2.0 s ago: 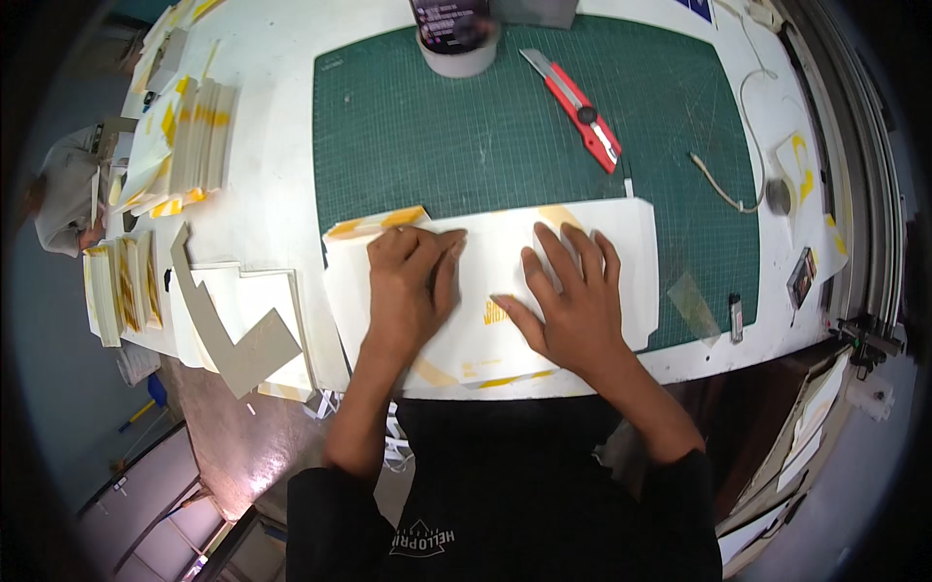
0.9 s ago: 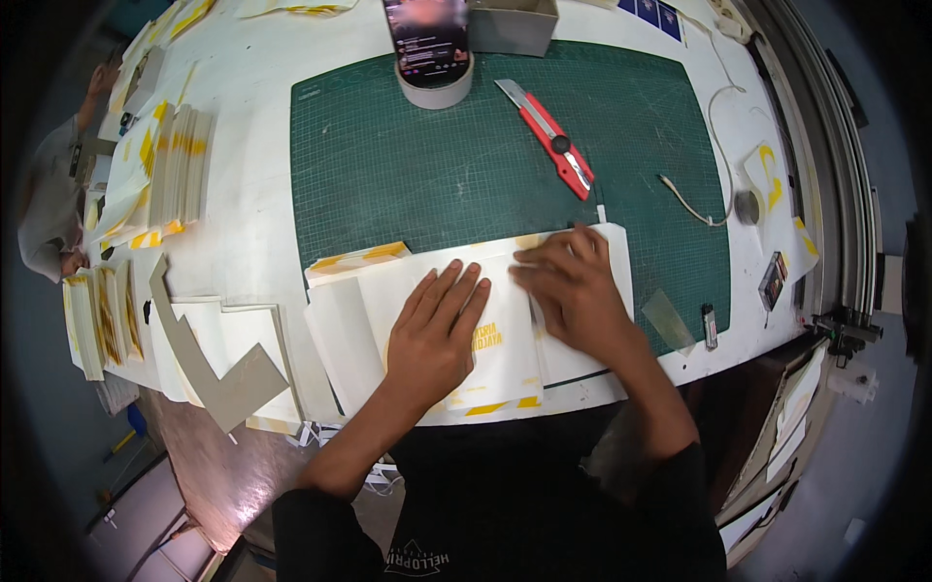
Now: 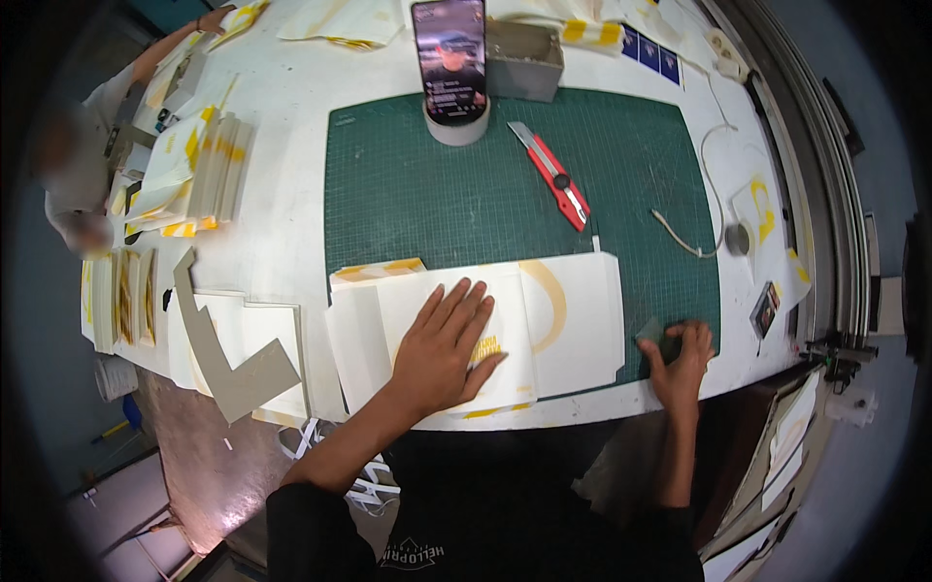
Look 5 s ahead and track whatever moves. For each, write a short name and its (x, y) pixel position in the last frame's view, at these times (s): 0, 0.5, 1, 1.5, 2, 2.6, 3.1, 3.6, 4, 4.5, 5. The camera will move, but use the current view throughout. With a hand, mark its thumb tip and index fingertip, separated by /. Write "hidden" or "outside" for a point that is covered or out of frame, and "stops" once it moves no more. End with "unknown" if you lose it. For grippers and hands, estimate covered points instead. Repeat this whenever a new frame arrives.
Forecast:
white folded paper sheet with yellow print: (441, 346) (441, 349) (440, 345) (442, 348) (436, 348) (473, 348) (484, 346) (479, 336) (479, 340) (479, 340) (527, 342)
clear plastic strip: (652, 336) (526, 364) (525, 313) (653, 348) (644, 359) stops
gray L-shaped cardboard template: (223, 383) (223, 383) (223, 383) (223, 383) (223, 383) (223, 383) (223, 383) (223, 383) (223, 383) (223, 383) (242, 376)
left hand: (494, 353)/(488, 302) (494, 361)/(487, 305) (493, 356)/(489, 303) (483, 348)/(486, 298) (400, 327)/(414, 262) (435, 325)/(433, 305) (519, 376)/(537, 326) (549, 360)/(523, 268) (539, 366)/(518, 276) (505, 357)/(487, 283) (235, 400)/(224, 414)
right hand: (641, 343)/(674, 328) (535, 368)/(533, 352) (545, 331)/(533, 316) (640, 346)/(650, 322) (453, 426)/(437, 395) (603, 377)/(612, 359) (610, 338)/(589, 327) (592, 351)/(586, 332) (596, 339)/(586, 326) (599, 340)/(597, 323) (619, 370)/(607, 317)

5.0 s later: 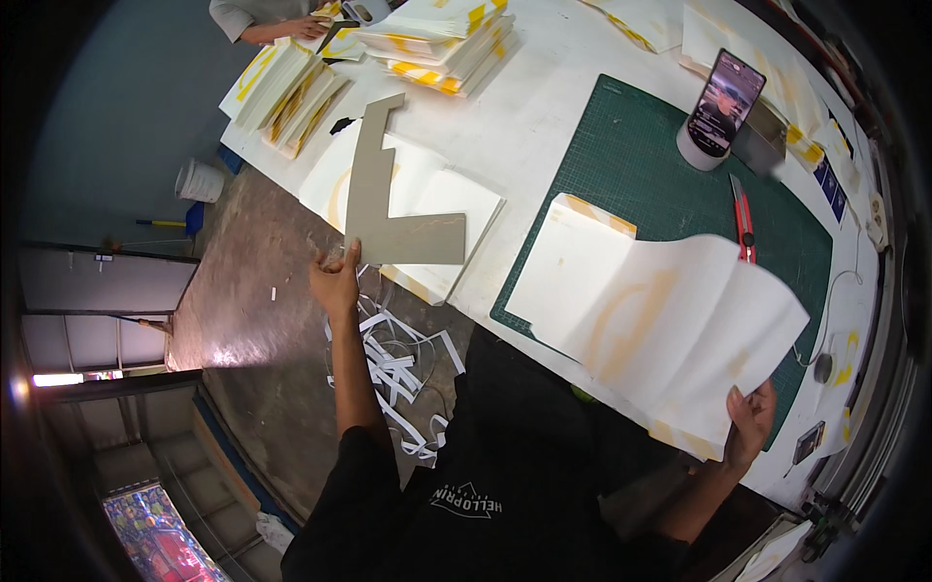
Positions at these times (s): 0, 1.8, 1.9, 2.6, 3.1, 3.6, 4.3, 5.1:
white folded paper sheet with yellow print: (684, 338) (432, 200) stops
white paper sheet with yellow print: (568, 274) (636, 312) (637, 313) (646, 315) (646, 319) (637, 311) stops
left hand: (356, 244)/(327, 251) (559, 306)/(564, 280) (562, 303)/(567, 276) (677, 324)/(689, 301) (702, 309)/(710, 278) (697, 313)/(713, 275) (701, 318)/(717, 277) (707, 301)/(713, 283)
right hand: (730, 399)/(738, 356) (714, 395)/(733, 389) (712, 398)/(732, 392) (718, 425)/(733, 412) (697, 426)/(713, 416) (734, 350)/(745, 336) (731, 319)/(741, 310) (701, 388)/(722, 380)

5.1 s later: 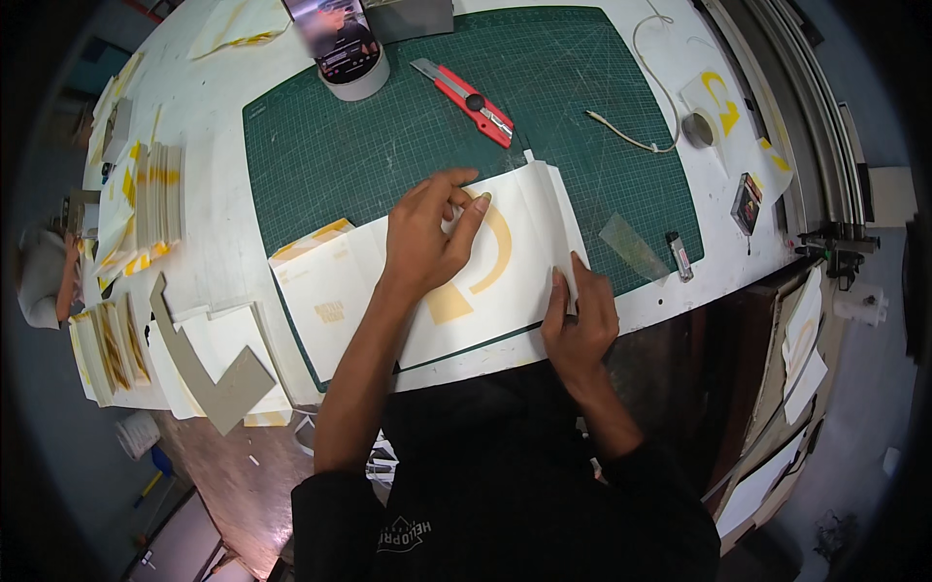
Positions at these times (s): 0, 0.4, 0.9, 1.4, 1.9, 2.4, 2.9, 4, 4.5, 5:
left hand: (480, 203)/(472, 180) (482, 207)/(476, 182) (480, 209)/(475, 182) (481, 210)/(474, 182) (482, 210)/(474, 182) (482, 211)/(474, 184) (482, 202)/(470, 172) (460, 201)/(461, 176) (469, 205)/(469, 177) (469, 203)/(469, 175)
right hand: (560, 278)/(574, 255) (566, 271)/(579, 247) (562, 272)/(576, 246) (565, 269)/(579, 243) (563, 272)/(577, 247) (564, 277)/(571, 249) (507, 313)/(495, 283) (486, 250)/(484, 219) stops

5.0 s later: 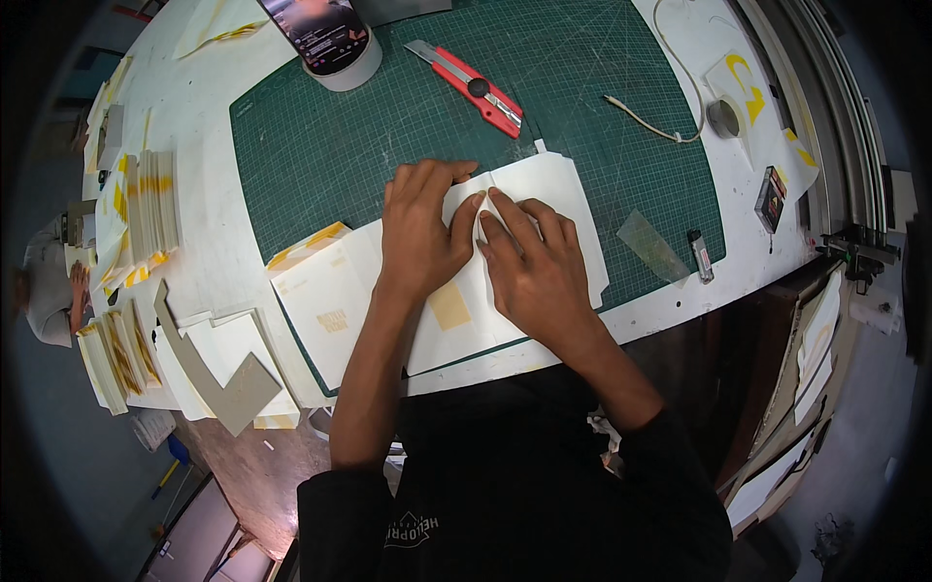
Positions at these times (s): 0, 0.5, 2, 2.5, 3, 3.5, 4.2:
left hand: (475, 199)/(474, 169) (478, 204)/(476, 170) (467, 219)/(476, 190) (466, 217)/(472, 189) (475, 213)/(475, 179) (478, 207)/(474, 176) (502, 217)/(501, 191)
right hand: (493, 251)/(490, 217) (491, 254)/(490, 216) (493, 263)/(491, 235) (490, 264)/(488, 236) (489, 262)/(492, 227) (528, 292)/(519, 254) (583, 274)/(591, 262)

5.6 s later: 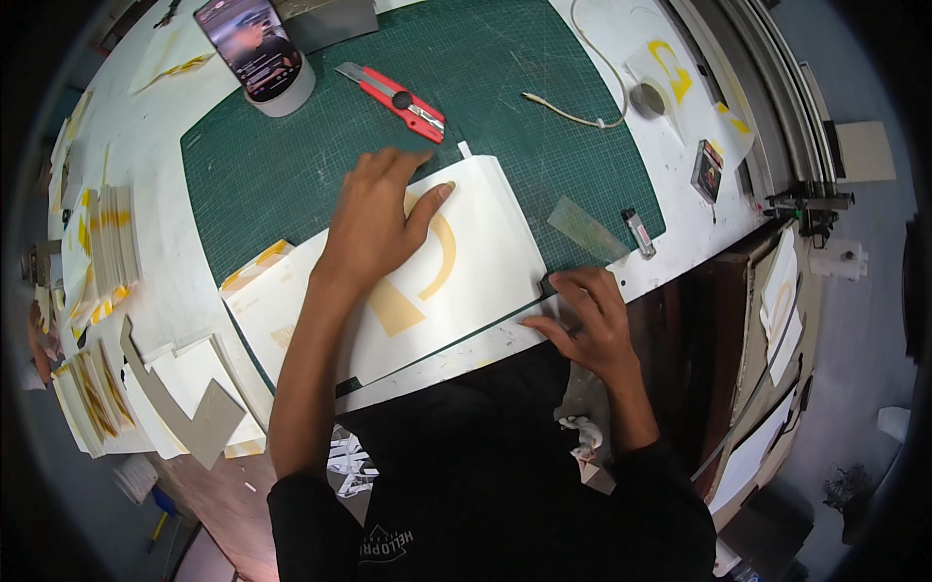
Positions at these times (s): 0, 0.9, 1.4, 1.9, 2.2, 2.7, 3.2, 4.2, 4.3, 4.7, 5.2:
white paper sheet with yellow print: (384, 276) (387, 278) (387, 276) (388, 278) (381, 287) (370, 297) (376, 288) stops
left hand: (439, 190)/(423, 161) (456, 182)/(441, 151) (460, 183)/(451, 150) (467, 184)/(459, 153) (459, 180)/(450, 144) (323, 392)/(308, 382) (316, 439)/(317, 406) (307, 428)/(320, 394) (306, 427)/(319, 394) (303, 427)/(321, 399) (300, 431)/(318, 401)
right hand: (532, 315)/(553, 278) (527, 303)/(549, 276) (523, 306)/(548, 276) (523, 305)/(544, 276) (524, 306)/(549, 275) (433, 344)/(434, 323) (326, 240)/(296, 208) (323, 257)/(297, 217) (322, 256)/(299, 216) (317, 257)/(296, 219) (318, 244)/(300, 212)

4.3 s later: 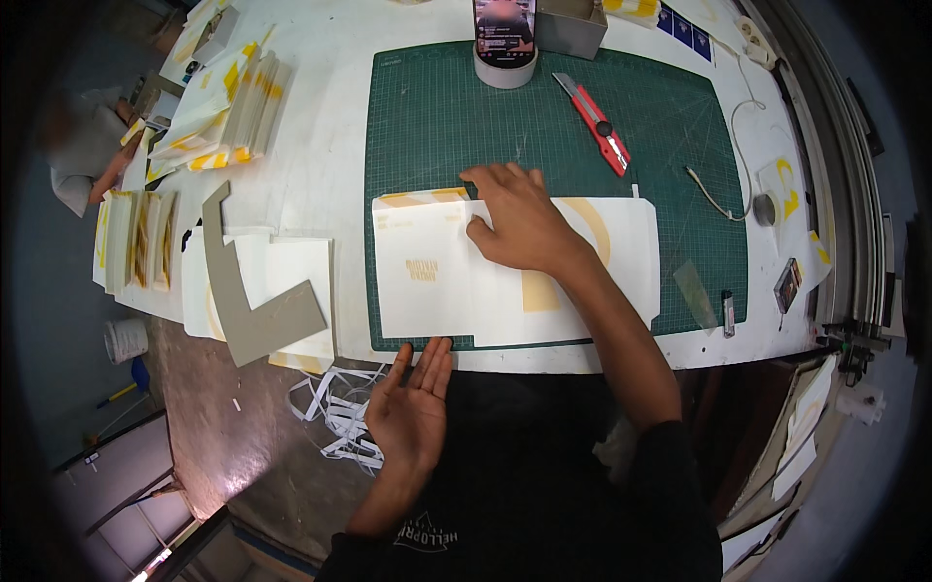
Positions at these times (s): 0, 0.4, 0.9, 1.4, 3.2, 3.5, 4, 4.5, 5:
white paper sheet with yellow print: (517, 271) (518, 269) (522, 267) (541, 265) (545, 264) (539, 263) (523, 269) stops
left hand: (392, 366)/(412, 342) (387, 365)/(414, 348) (380, 368)/(408, 348) (575, 248)/(561, 203) (628, 224)/(617, 183) (594, 220)/(585, 177) (551, 211)/(533, 173) (552, 210)/(526, 180) (546, 223)/(528, 187)
right hand: (483, 221)/(472, 178) (477, 220)/(468, 179) (487, 208)/(478, 174) (633, 339)/(659, 319) (606, 335)/(655, 313) (593, 340)/(646, 311) (493, 350)/(505, 318) (500, 344)/(496, 331) (502, 344)/(496, 331)

